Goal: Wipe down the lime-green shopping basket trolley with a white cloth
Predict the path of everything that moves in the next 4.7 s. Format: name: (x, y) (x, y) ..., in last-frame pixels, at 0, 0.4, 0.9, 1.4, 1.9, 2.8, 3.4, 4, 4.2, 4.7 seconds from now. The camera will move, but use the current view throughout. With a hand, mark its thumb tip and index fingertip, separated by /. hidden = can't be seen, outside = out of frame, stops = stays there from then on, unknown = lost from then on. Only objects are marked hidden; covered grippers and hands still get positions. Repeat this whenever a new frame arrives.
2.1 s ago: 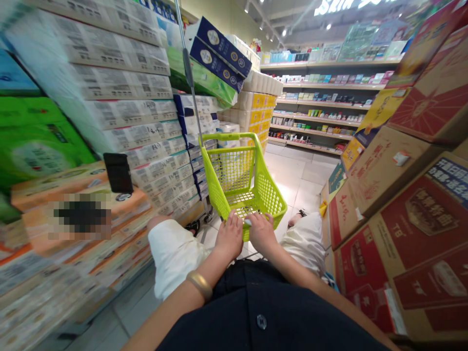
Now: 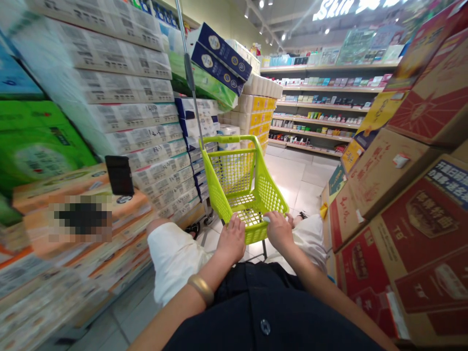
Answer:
small white cloth: (267, 218) (264, 221) (255, 224) (255, 223) (252, 225) (257, 226) (279, 223) (264, 228) (249, 228) (256, 221)
left hand: (242, 241)/(244, 224) (242, 240)/(244, 225) (242, 239)/(244, 225) (242, 241)/(243, 225) (242, 240)/(244, 226) (240, 242)/(243, 227) (238, 245)/(244, 230) (221, 235)/(229, 224) (227, 237)/(233, 218) (239, 244)/(241, 228)
right hand: (271, 223)/(261, 220) (269, 224)/(259, 220) (262, 228)/(252, 224) (264, 227)/(254, 222) (260, 228)/(250, 224) (264, 228)/(254, 225) (284, 226)/(275, 223) (271, 233)/(260, 226) (256, 234)/(245, 227) (265, 224)/(252, 223)

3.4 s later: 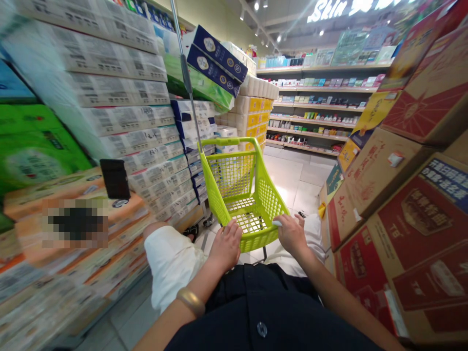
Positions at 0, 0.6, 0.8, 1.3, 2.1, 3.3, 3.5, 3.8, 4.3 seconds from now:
small white cloth: (277, 223) (262, 229) (248, 230) (255, 222) (245, 236) (247, 231) (253, 220) (244, 236) (241, 238)
left hand: (237, 246)/(243, 231) (219, 237)/(227, 226) (225, 239)/(231, 220) (237, 246)/(239, 230) (246, 244)/(239, 239) (240, 245)/(234, 243) stops
right hand: (283, 227)/(273, 224) (269, 234)/(258, 227) (255, 235)/(244, 229) (263, 225)/(250, 224) (252, 236)/(241, 234) (253, 231)/(242, 232) (258, 223)/(247, 223) (251, 235)/(240, 236) (242, 234)/(238, 237)

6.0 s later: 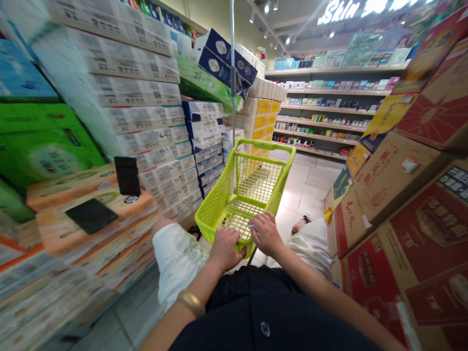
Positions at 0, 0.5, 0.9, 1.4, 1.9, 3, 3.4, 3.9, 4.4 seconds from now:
left hand: (244, 246)/(239, 243) (237, 244)/(233, 241) (232, 244)/(227, 240) (241, 244)/(238, 232) (241, 239)/(237, 238) (239, 240)/(236, 240) stops
right hand: (251, 228)/(248, 229) (245, 224)/(244, 226) (241, 224)/(241, 227) (239, 224)/(239, 226) (249, 217)/(247, 219) (243, 222)/(241, 224) (246, 219)/(245, 222) (243, 222)/(241, 225) (242, 222)/(240, 225)

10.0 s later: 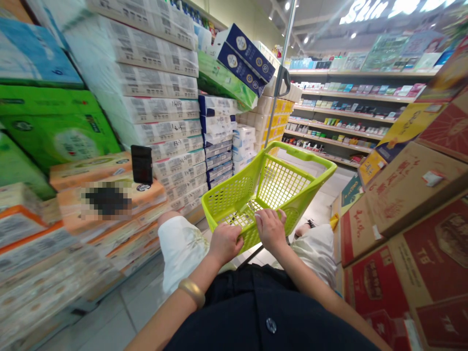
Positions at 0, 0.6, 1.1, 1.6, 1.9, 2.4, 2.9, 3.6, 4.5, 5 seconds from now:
left hand: (240, 237)/(238, 239) (241, 237)/(239, 239) (241, 237)/(239, 239) (241, 237)/(238, 239) (240, 237)/(238, 239) (240, 238)/(238, 240) (239, 238)/(238, 240) (239, 238)/(237, 239) (244, 232)/(246, 222) (242, 232)/(245, 224)
right hand: (255, 216)/(253, 218) (256, 216)/(254, 218) (254, 217)/(252, 220) (254, 219)/(251, 220) (258, 215)/(255, 217) (259, 214)/(257, 216) (258, 214)/(255, 217) (247, 221)/(245, 225) (255, 212)/(253, 215) (256, 212)/(254, 215)

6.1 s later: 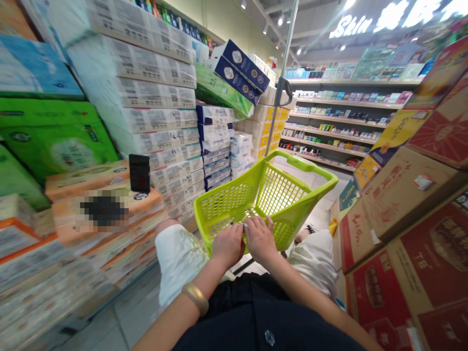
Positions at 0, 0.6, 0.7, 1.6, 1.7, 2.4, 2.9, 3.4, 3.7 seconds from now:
right hand: (250, 224)/(246, 224) (255, 221)/(251, 221) (262, 217)/(258, 217) (253, 222)/(250, 222) (262, 217)/(258, 217) stops

